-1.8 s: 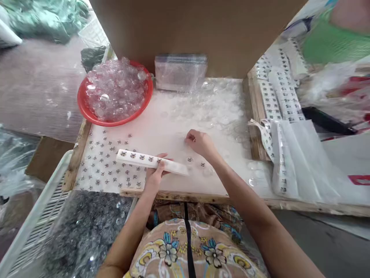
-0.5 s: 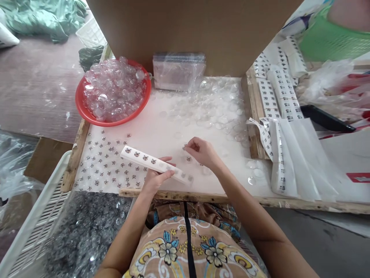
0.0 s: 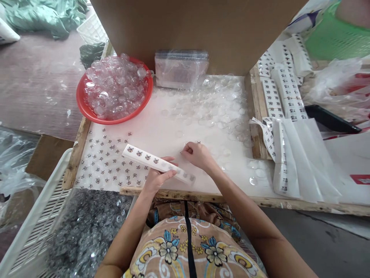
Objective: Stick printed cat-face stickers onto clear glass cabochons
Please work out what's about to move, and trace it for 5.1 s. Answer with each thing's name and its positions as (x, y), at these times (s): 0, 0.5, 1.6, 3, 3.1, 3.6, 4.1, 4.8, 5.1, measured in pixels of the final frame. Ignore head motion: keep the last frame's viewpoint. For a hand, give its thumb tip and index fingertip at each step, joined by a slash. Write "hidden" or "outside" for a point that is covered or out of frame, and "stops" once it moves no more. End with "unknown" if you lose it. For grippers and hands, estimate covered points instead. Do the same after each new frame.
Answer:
cat-face sticker: (156, 161) (156, 162) (156, 161) (157, 161) (157, 161) (160, 162) (162, 164) (192, 149) (188, 151)
left hand: (176, 172)/(173, 159) (176, 172)/(173, 160) (176, 172)/(173, 160) (176, 173)/(174, 161) (177, 173)/(174, 161) (179, 171)/(177, 164) (177, 171)/(175, 168) (179, 174)/(179, 168) (179, 173)/(179, 168)
right hand: (185, 152)/(186, 155) (186, 153)/(186, 154) (186, 152)/(184, 150) (206, 142)/(203, 135) (204, 144)/(200, 140) (161, 161)/(160, 160) (165, 163)/(166, 166) (194, 149)/(194, 150) (194, 146)/(190, 144)

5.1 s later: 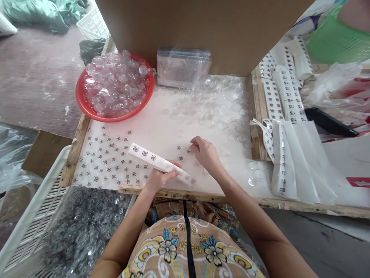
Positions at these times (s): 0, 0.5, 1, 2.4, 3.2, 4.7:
cat-face sticker: (153, 158) (155, 158) (157, 158) (194, 145) (194, 145) hidden
cat-face sticker: (145, 153) (147, 153) (149, 153) (148, 151) (181, 131) (181, 137)
cat-face sticker: (136, 148) (138, 148) (141, 148) (140, 147) stops
right hand: (195, 145)/(191, 143) (187, 146)/(184, 142) (159, 158)/(157, 161) (148, 151)/(148, 150) (182, 132)/(184, 133) (188, 134)/(184, 131)

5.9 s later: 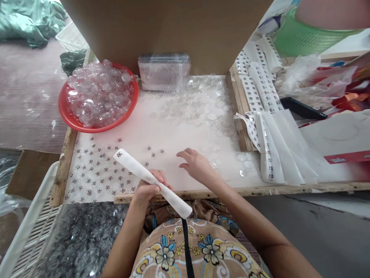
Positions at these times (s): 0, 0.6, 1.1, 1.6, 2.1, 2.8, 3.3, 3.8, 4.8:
stack of white cat sticker strips: (153, 182) (157, 178) (171, 169) (164, 168) (169, 171) stops
white sticker backing strip: (153, 181) (157, 177) (171, 168) (164, 167) (169, 170) stops
cat-face sticker: (120, 154) (123, 151) (143, 148) (147, 145) (179, 142) hidden hidden hidden hidden
left hand: (158, 189)/(160, 181) (166, 184)/(166, 177) (186, 176)/(183, 169) (179, 173)/(177, 164) (183, 178)/(182, 172) (180, 179)/(179, 172) (182, 179)/(181, 173) stops
right hand: (182, 164)/(177, 157) (198, 152)/(195, 147) (166, 148)/(164, 144) (149, 148)/(148, 150) (179, 141)/(182, 143) (161, 146)/(158, 143) (202, 146)/(200, 139) (203, 143)/(197, 135) (188, 137)/(186, 134)

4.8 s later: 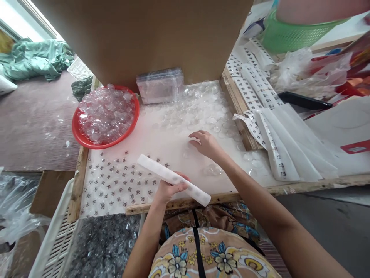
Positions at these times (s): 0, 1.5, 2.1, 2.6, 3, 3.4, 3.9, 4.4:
right hand: (189, 143)/(187, 140) (203, 153)/(198, 147) (201, 163)/(200, 160) (194, 159)/(193, 160) (192, 159)/(189, 158) (191, 149)/(188, 148) (200, 148)/(200, 145) (204, 150)/(203, 149)

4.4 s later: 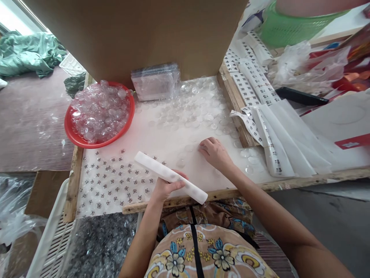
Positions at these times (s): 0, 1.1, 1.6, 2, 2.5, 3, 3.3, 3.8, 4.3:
stack of white cat sticker strips: (171, 177) (171, 178) (171, 178) (171, 178) (173, 177) (162, 198) (167, 177) (161, 172) (155, 169)
white sticker backing strip: (171, 176) (171, 177) (171, 177) (171, 177) (173, 176) (162, 197) (167, 176) (161, 171) (223, 118)
left hand: (185, 184)/(185, 178) (185, 185)/(185, 178) (185, 185)/(185, 178) (185, 185)/(184, 178) (186, 185)/(185, 178) (158, 199)/(164, 193) (179, 182)/(177, 174) (181, 174)/(181, 168) (176, 170)/(174, 164)
right hand: (202, 148)/(201, 147) (192, 161)/(190, 158) (199, 156)/(199, 152) (204, 160)/(204, 157) (192, 161)/(192, 159) (181, 165)/(180, 164) (184, 167)/(181, 164) (184, 169)/(183, 169) (253, 131)/(248, 130)

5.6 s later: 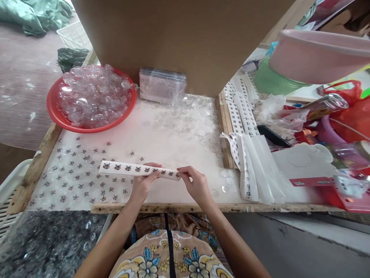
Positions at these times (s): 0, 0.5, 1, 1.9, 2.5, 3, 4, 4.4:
stack of white cat sticker strips: (142, 171) (137, 171) (135, 170) (136, 170) (134, 171) stops
cat-face sticker: (178, 175) (174, 171) (188, 147) (184, 148) stops
left hand: (159, 172)/(158, 166) (157, 171)/(155, 165) (154, 169)/(151, 163) (156, 170)/(153, 164) (153, 168)/(151, 163) (152, 167)/(149, 162) stops
right hand: (181, 173)/(179, 173) (178, 170)/(176, 171) (187, 149)/(189, 151) (187, 148)/(184, 146) (166, 168)/(165, 168) (166, 165)/(165, 168) (166, 167)/(165, 168) (168, 163)/(167, 166)

